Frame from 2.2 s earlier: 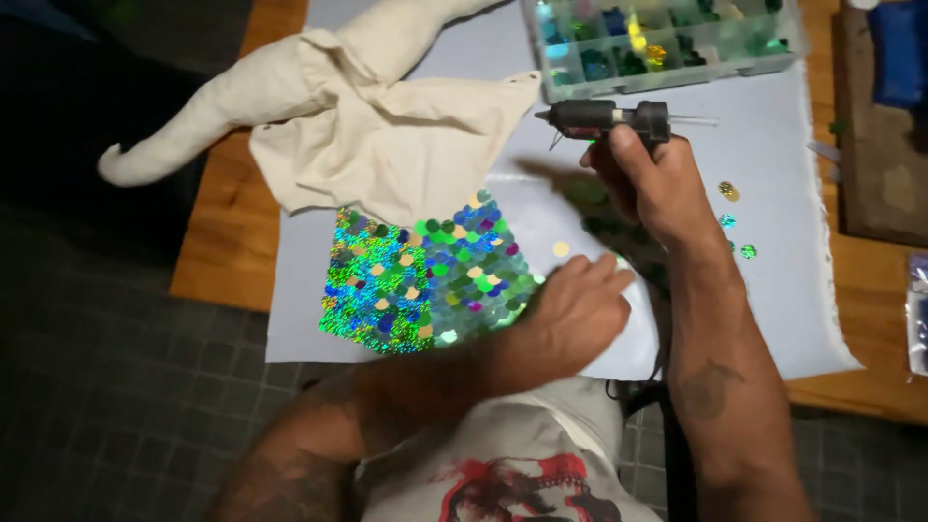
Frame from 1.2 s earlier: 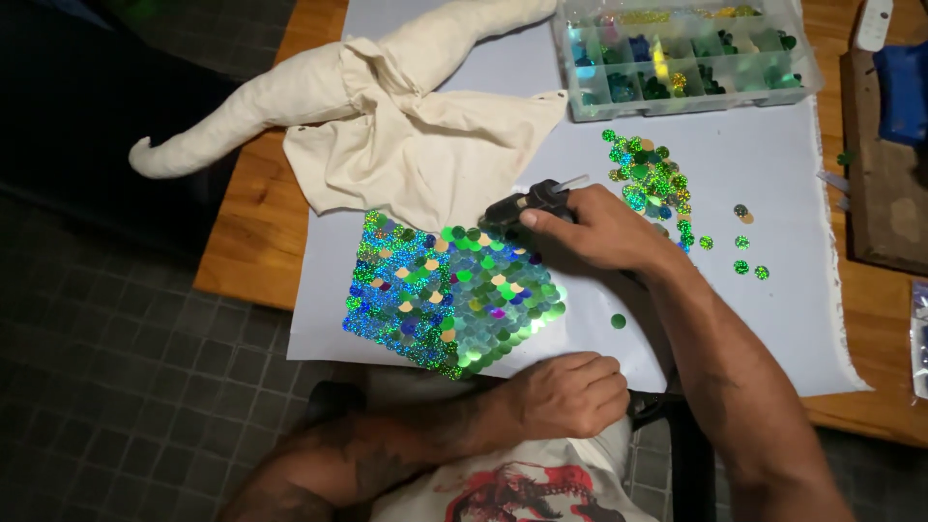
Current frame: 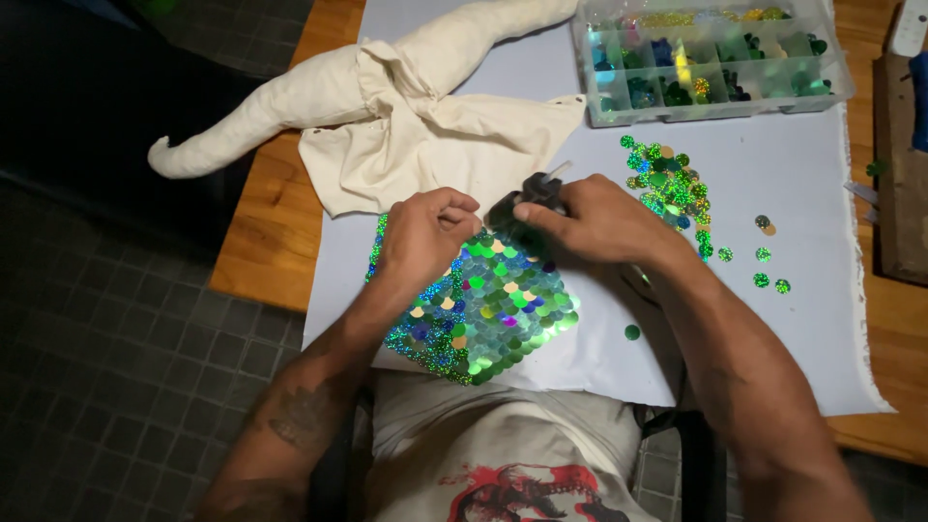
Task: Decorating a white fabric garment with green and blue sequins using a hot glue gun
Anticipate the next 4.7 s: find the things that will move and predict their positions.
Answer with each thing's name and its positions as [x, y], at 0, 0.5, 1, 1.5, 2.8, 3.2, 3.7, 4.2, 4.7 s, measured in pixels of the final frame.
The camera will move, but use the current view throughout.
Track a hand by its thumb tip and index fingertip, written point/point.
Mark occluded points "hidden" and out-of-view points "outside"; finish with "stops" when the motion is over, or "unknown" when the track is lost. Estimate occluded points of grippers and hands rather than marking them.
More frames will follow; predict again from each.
black hot glue gun: [528, 202] [567, 189] [603, 176] [595, 181] [608, 171] [608, 171] [616, 170] [629, 160] [645, 150]
left hand: [469, 230]/[475, 214] [475, 234]/[472, 193] [448, 224]/[469, 234] [448, 233]/[475, 248] [432, 241]/[484, 197] [426, 247]/[481, 221] [427, 255]/[466, 196] [448, 246]/[482, 238] [450, 234]/[490, 229]
right hand: [517, 210]/[569, 241] [557, 200]/[587, 238] [603, 179]/[608, 231] [594, 185]/[601, 233] [610, 178]/[604, 216] [614, 188]/[622, 224] [615, 185]/[614, 207] [624, 172]/[621, 202] [645, 157]/[627, 186]

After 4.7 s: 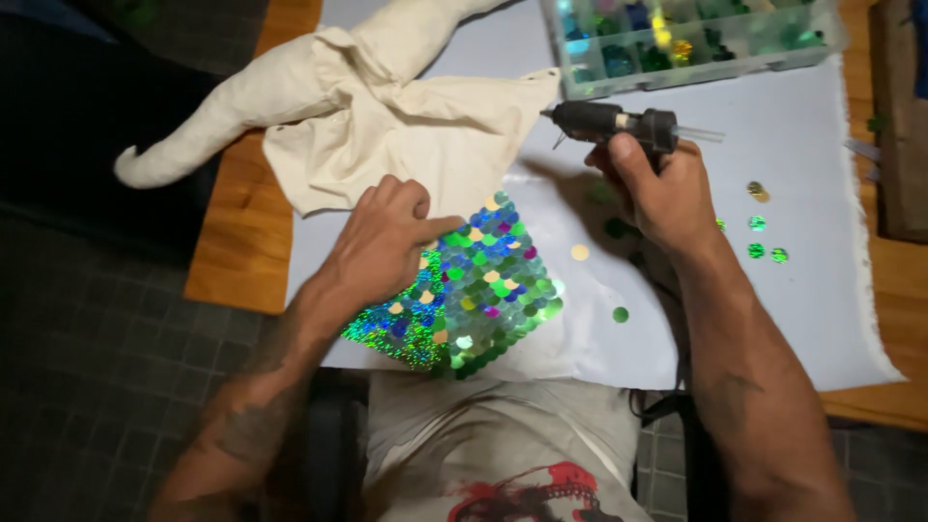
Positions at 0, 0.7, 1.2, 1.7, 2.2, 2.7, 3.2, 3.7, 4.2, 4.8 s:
black hot glue gun: [615, 126] [762, 68] [596, 142] [507, 202] [500, 203] [500, 203] [554, 171] [558, 173] [566, 167] [522, 200]
teal sequin: hidden [600, 191] [534, 165] [436, 199] [439, 206] [445, 210] [466, 217] [466, 208] [466, 226] [459, 224]
left hand: [421, 230]/[463, 223] [598, 202]/[598, 188] [526, 179]/[526, 164] [424, 209]/[432, 201] [435, 219]/[437, 210] [440, 216]/[443, 212] [465, 232]/[463, 221] [464, 224]/[463, 212] [460, 236]/[451, 228] [454, 231]/[452, 227]
right hand: [615, 134]/[601, 166] [799, 74]/[697, 103] [582, 149]/[597, 198] [497, 210]/[539, 246] [484, 208]/[539, 243] [482, 209]/[536, 238] [549, 174]/[563, 223] [555, 177]/[574, 227] [559, 175]/[573, 225] [510, 210]/[556, 243]

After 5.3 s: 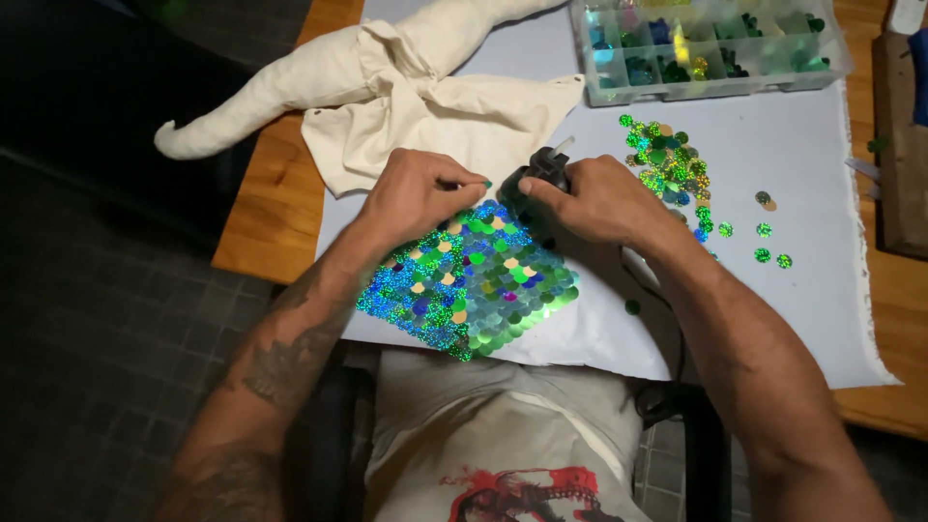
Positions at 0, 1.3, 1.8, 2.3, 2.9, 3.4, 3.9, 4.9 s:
black hot glue gun: [535, 178] [592, 168] [636, 125] [658, 116] [780, 83] [691, 114] [550, 170] [567, 164]
dark green sequin: hidden hidden hidden hidden [615, 187] [574, 145] [497, 173] [509, 190]
left hand: [479, 191]/[486, 185] [493, 204]/[478, 200] [470, 193]/[495, 200] [472, 191]/[501, 205] [602, 185]/[592, 185] [569, 147]/[570, 150] [488, 177]/[492, 171] [503, 188]/[501, 187]
right hand: [519, 184]/[568, 222] [579, 173]/[602, 218] [639, 124]/[605, 164] [677, 112]/[625, 142] [803, 90]/[714, 116] [688, 118]/[649, 156] [543, 175]/[582, 214] [560, 170]/[596, 212]

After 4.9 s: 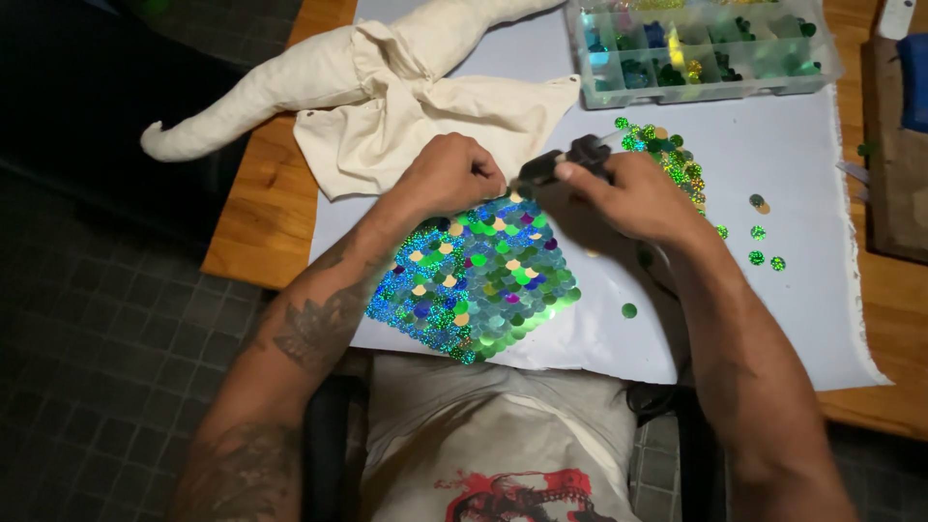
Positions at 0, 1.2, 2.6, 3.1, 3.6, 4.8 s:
black hot glue gun: [567, 164] [634, 130] [573, 170] [622, 156] stops
left hand: [500, 188]/[498, 187] [505, 199]/[496, 183] [433, 212]/[439, 173] [450, 212]/[451, 199] [455, 252]/[459, 214] [465, 274]/[454, 212]
right hand: [558, 170]/[594, 211] [616, 132]/[618, 191] [548, 197]/[538, 182] [621, 192]/[648, 147] [485, 230]/[467, 201] [508, 221]/[481, 185]

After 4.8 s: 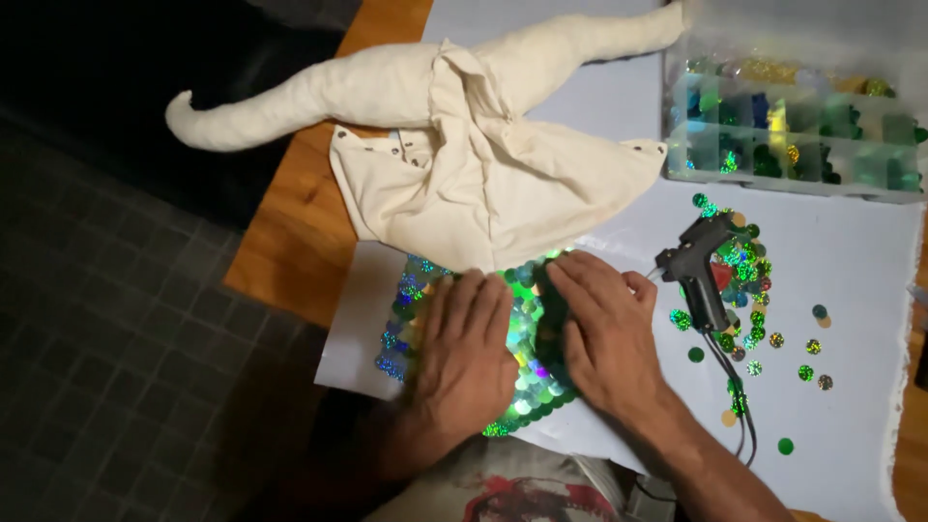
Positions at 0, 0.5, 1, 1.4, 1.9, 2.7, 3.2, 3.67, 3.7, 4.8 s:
black hot glue gun: [697, 262] [697, 262] [697, 262] [699, 254] [725, 256] [815, 323] [687, 347] outside outside [656, 298]
left hand: [508, 355]/[510, 290] [526, 344]/[524, 280] [502, 303]/[506, 271] [538, 260]/[544, 252] [557, 237]/[552, 247] [596, 402]/[603, 350] [565, 454]/[592, 407] [595, 284]/[594, 284] [613, 279]/[604, 276] [556, 267]/[554, 259]
right hand: [570, 319]/[547, 269] [559, 311]/[542, 262] [791, 305]/[788, 257] [686, 293]/[718, 270] [714, 294]/[733, 255] [748, 333]/[734, 296] [647, 367]/[629, 345] [851, 344]/[839, 324] [877, 348]/[865, 326] [645, 312]/[654, 345]

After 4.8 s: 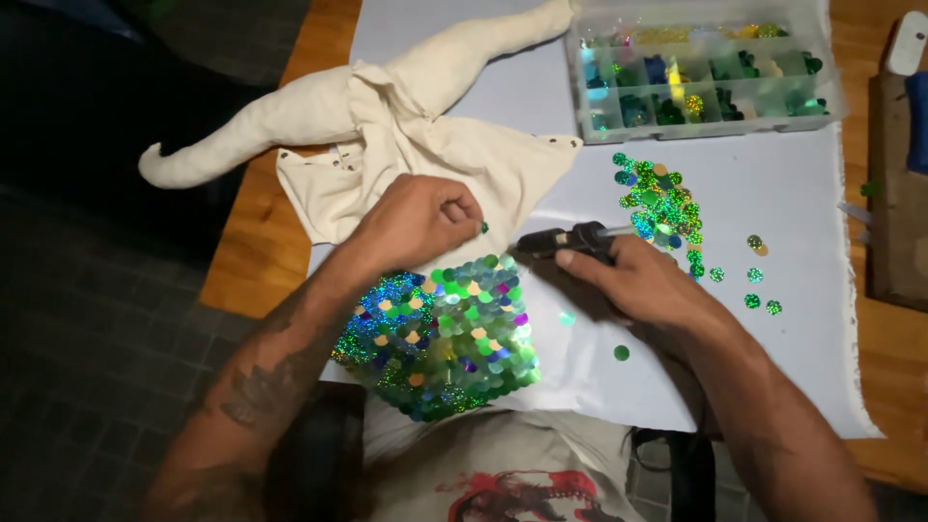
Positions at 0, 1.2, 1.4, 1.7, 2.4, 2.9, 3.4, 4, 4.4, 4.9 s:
black hot glue gun: [571, 242] [556, 236] [564, 232] [586, 240] [612, 243] [610, 243] [796, 257] [818, 293] [696, 282] [564, 241]
green sequin: [483, 228] [495, 249] [500, 249] [502, 258] [503, 257] [503, 257] hidden hidden hidden hidden
green sequin: hidden hidden hidden hidden hidden hidden hidden [642, 272] [600, 218] [496, 239]
left hand: [478, 231]/[477, 225] [490, 245]/[488, 247] [495, 247]/[492, 249] [500, 249]/[498, 246] [496, 237]/[492, 231] [499, 252]/[492, 239] [526, 212]/[531, 227] [619, 266]/[634, 264] [595, 217]/[601, 213] [488, 237]/[495, 233]
right hand: [564, 257]/[582, 289] [545, 244]/[571, 283] [557, 243]/[581, 280] [572, 237]/[585, 280] [627, 247]/[586, 271] [624, 242]/[584, 263] [830, 273]/[754, 260] [840, 311]/[767, 300] [696, 298]/[675, 296] [554, 255]/[577, 285]

